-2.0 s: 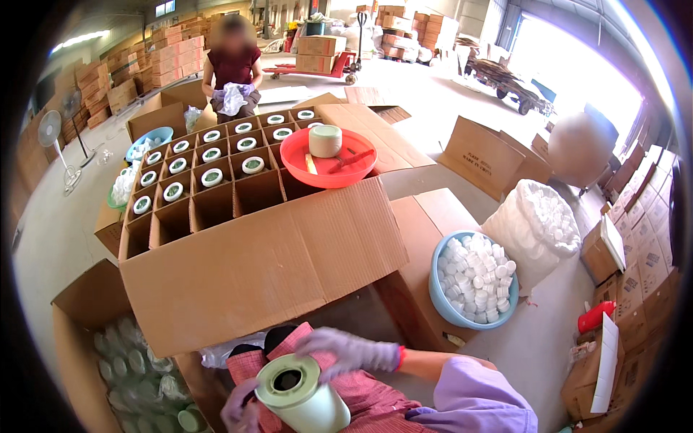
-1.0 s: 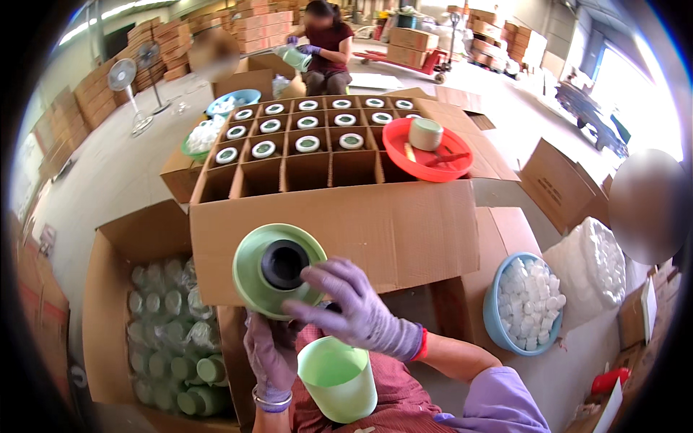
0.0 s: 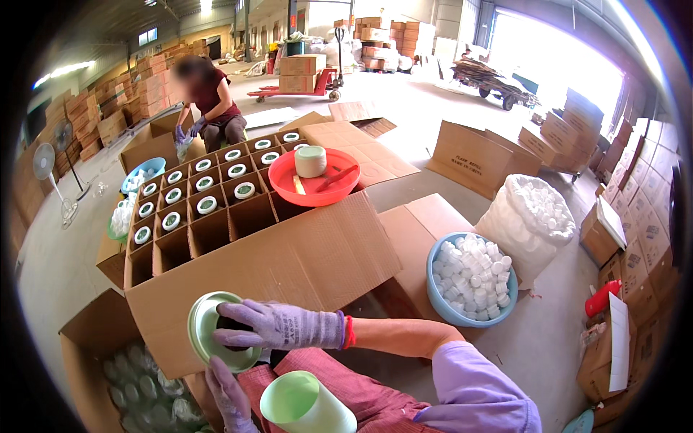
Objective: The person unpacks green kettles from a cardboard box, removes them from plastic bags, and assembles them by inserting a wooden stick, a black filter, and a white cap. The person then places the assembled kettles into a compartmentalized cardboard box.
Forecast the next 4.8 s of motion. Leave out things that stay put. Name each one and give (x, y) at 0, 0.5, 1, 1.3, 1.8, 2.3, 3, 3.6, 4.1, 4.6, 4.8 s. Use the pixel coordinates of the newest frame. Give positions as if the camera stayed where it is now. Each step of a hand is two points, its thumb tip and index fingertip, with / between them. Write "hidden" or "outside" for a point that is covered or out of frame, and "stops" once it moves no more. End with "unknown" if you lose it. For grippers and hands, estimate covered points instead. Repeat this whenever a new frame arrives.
green thermos kettle body: (307, 406) (307, 406) (307, 406) (312, 402) (308, 401) (312, 399) (316, 399) (288, 407) (286, 386) (308, 403) (308, 403)
round green base with black plug: (222, 332) (211, 339) (233, 320) (243, 220) (250, 219) stops
silver glass vacuum liner: (245, 191) (245, 191) (245, 191) (245, 191) (245, 191) (245, 191) (245, 191) (245, 191) (239, 192) (192, 202) (201, 326)
left hand: (206, 361)/(212, 338) (186, 364)/(202, 329) (268, 358)/(237, 329) (278, 384)/(278, 368) (277, 376)/(281, 365) (282, 373)/(279, 362) (288, 371)/(281, 358) (293, 377)/(285, 361) (291, 371)/(289, 359) (188, 332)/(201, 305) (168, 357)/(181, 325)
right hand: (254, 350)/(219, 333) (245, 354)/(208, 332) (239, 327)/(221, 295) (232, 219)/(251, 206) (268, 180)/(277, 161) (459, 116)/(473, 102) (460, 114)/(473, 99) (230, 189)/(226, 182) (235, 196)/(232, 189) (206, 186)/(200, 147) (219, 331)/(191, 305)

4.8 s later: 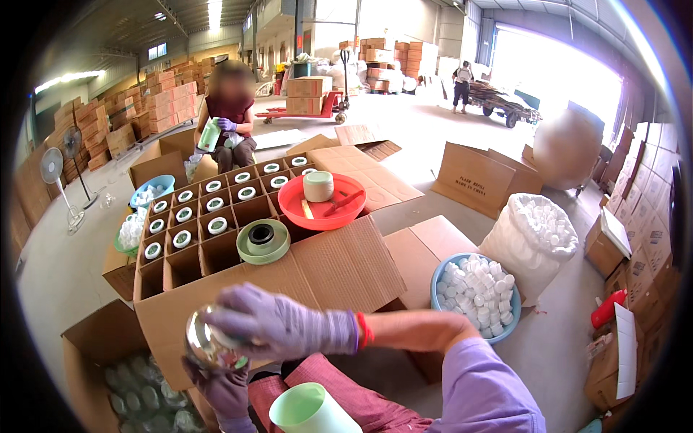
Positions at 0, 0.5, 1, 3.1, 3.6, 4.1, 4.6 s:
green thermos kettle body: (312, 411) (312, 411) (312, 411) (319, 432) outside outside (301, 418)
silver glass vacuum liner: (217, 339) (236, 364) (246, 365) (253, 404) (266, 419) outside (284, 410)
left hand: (180, 367)/(194, 337) (211, 383)/(225, 361) (209, 389)/(224, 366) (238, 409)/(219, 380) outside outside (297, 419)/(273, 404)
right hand: (235, 343)/(210, 318) (252, 377)/(231, 360) (264, 373)/(245, 355) (354, 421)/(334, 390) outside/(289, 414) outside/(251, 413) (348, 418)/(341, 410)

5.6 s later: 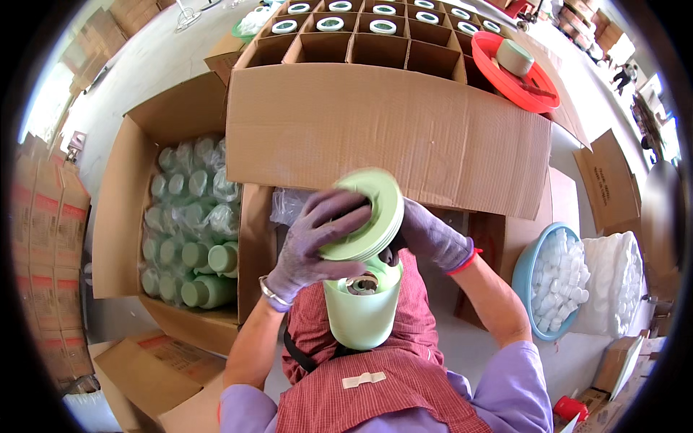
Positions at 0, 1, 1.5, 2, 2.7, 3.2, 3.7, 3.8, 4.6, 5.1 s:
green thermos kettle body: (362, 305) (400, 316) (399, 279) (402, 274) (384, 242) (332, 244) (327, 243) (325, 246) (373, 305) (353, 297)
round green base with black plug: (363, 214) (442, 301) (447, 269) (451, 264) (429, 238) (357, 233) (353, 235) (352, 238) (385, 268) (359, 260)
red-handled pronged wrench: (538, 91) (538, 91) (538, 91) (538, 91) (538, 91) (527, 90) (422, 211) (411, 221) (387, 259) (525, 79)
left hand: (362, 269)/(364, 213) (362, 292)/(365, 286) (360, 293)/(374, 266) (363, 272)/(376, 257) (353, 243)/(358, 229) (271, 233)/(267, 220) (285, 209)/(301, 211) (290, 209)/(306, 209) (329, 288)/(331, 251) (307, 291)/(320, 274)
right hand: (378, 214)/(368, 206) (452, 318)/(456, 296) (440, 259)/(438, 230) (434, 247)/(434, 213) (428, 221)/(415, 193) (528, 94)/(527, 85) (420, 215)/(416, 211) (405, 239)/(403, 234) (384, 270)/(376, 255) (526, 78)/(530, 75)

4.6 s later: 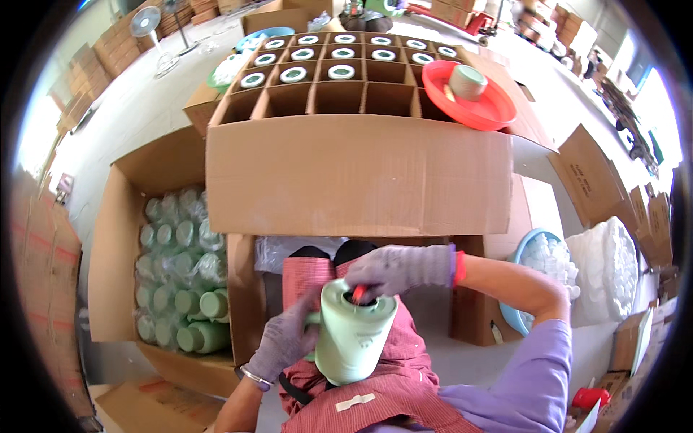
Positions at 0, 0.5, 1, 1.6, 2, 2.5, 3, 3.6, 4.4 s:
green thermos kettle body: (352, 336) (332, 332) (276, 293) (299, 284) (285, 273) (268, 249) (264, 263) (344, 352) (336, 352)
round green base with black plug: (360, 301) (333, 298) hidden hidden hidden hidden hidden hidden hidden
red-handled pronged wrench: (360, 292) (475, 98) (480, 111) (480, 111) (480, 111) (480, 111) (480, 111) hidden hidden
green cup cap: (468, 81) (468, 81) (468, 81) (468, 81) (468, 81) (469, 74) (345, 233) (333, 305) (313, 308)
white stopper: hidden hidden (534, 276) (376, 277) (356, 256) (333, 229) hidden hidden hidden
clear plastic bag: hidden hidden hidden hidden hidden hidden hidden (170, 276) (174, 251)
left hand: (311, 325)/(308, 291) (293, 331)/(303, 314) (263, 324)/(267, 308) (285, 326)/(296, 315) (285, 316)/(294, 307) (264, 296)/(271, 289) (260, 302)/(266, 287) (245, 337)/(239, 323) (132, 248)/(133, 232)
right hand: (357, 303)/(349, 290) (476, 97)/(480, 93) (526, 274)/(530, 265) (356, 294)/(376, 246) (334, 281)/(352, 226) (457, 73)/(467, 50) (347, 240)/(333, 214) (337, 314)/(337, 275) (274, 264)/(243, 236)

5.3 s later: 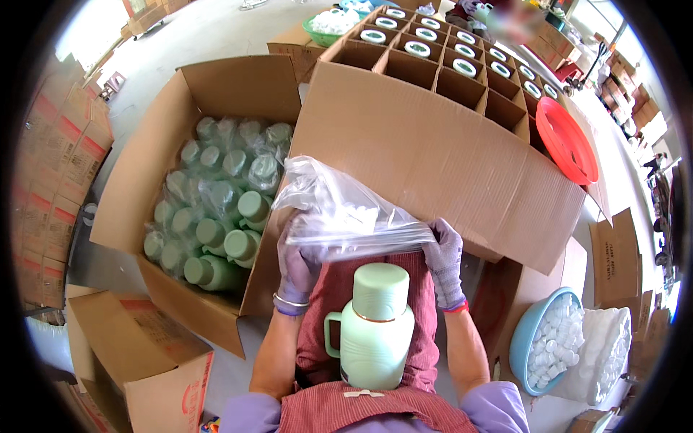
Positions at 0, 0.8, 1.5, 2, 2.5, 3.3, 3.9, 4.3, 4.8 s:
green thermos kettle body: (375, 341) (369, 340) (298, 343) (214, 280) (226, 286) stops
green cup cap: (380, 290) (368, 291) (233, 319) (207, 265) (224, 287) stops
clear plastic bag: (346, 214) (364, 291) (290, 339) (210, 276) (225, 286) stops
green thermos kettle body: (222, 275) (222, 275) (222, 275) (219, 274) (215, 272) (197, 281) (181, 271) (241, 215) (388, 227)
green cup cap: (198, 271) (198, 271) (198, 271) (200, 271) (201, 271) (376, 191) (564, 110) (572, 131) (572, 131)
small knife with yellowish handle: (554, 130) (554, 130) (554, 130) (554, 130) (554, 130) (554, 130) (554, 130) (543, 126) (529, 216)
left hand: (302, 231)/(318, 221) (320, 341)/(317, 321) (282, 360)/(283, 342) (201, 292)/(202, 282) (208, 283)/(194, 255) (210, 260)/(196, 259) (162, 254)/(153, 260) (163, 210)/(157, 191) (410, 260)/(396, 170)
right hand: (421, 234)/(421, 230) (410, 356)/(411, 347) (376, 363)/(371, 359) (299, 300)/(290, 291) (325, 280)/(320, 269) (376, 232)/(380, 213) (559, 115)/(561, 112) (537, 123)/(541, 122) (517, 199)/(512, 190)

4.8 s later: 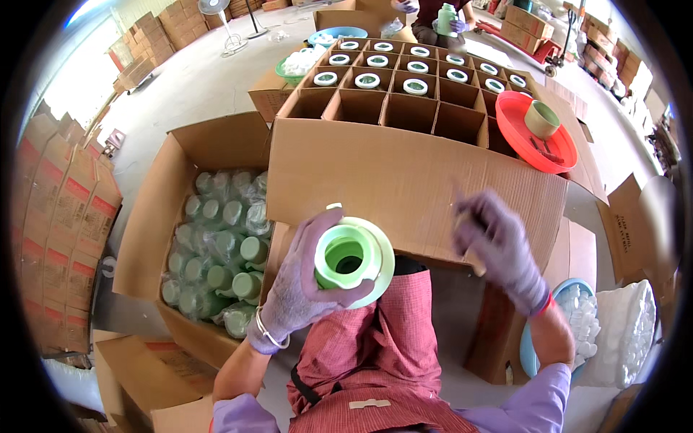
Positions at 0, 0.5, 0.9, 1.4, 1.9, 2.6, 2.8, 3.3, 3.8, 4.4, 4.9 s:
green thermos kettle body: (355, 260) (299, 247) (276, 228) (271, 229) (289, 237) (300, 243) (293, 248) (295, 249) (300, 288) (253, 260) (266, 251)
small knife with yellowish handle: (468, 238) (377, 325) (326, 335) (335, 360) (354, 380) (331, 380) (334, 380) (376, 338) (412, 295) (385, 305) (361, 293)
left hand: (367, 289)/(339, 215) (343, 306)/(319, 266) (326, 307)/(275, 301) (322, 310)/(281, 319) (329, 326)/(295, 323) (327, 302)/(262, 305) (333, 309)/(266, 302) (329, 305)/(290, 285) (307, 301)/(265, 250) (322, 302)/(319, 244) (331, 301)/(335, 249)
right hand: (466, 218)/(461, 209) (390, 345)/(384, 323) (342, 361)/(335, 341) (331, 363)/(323, 352) (322, 353)/(310, 370) (308, 354)/(285, 369) (309, 344)/(294, 362) (319, 355)/(322, 342) (413, 301)/(404, 302) (390, 315)/(383, 311) (368, 313)/(367, 301)

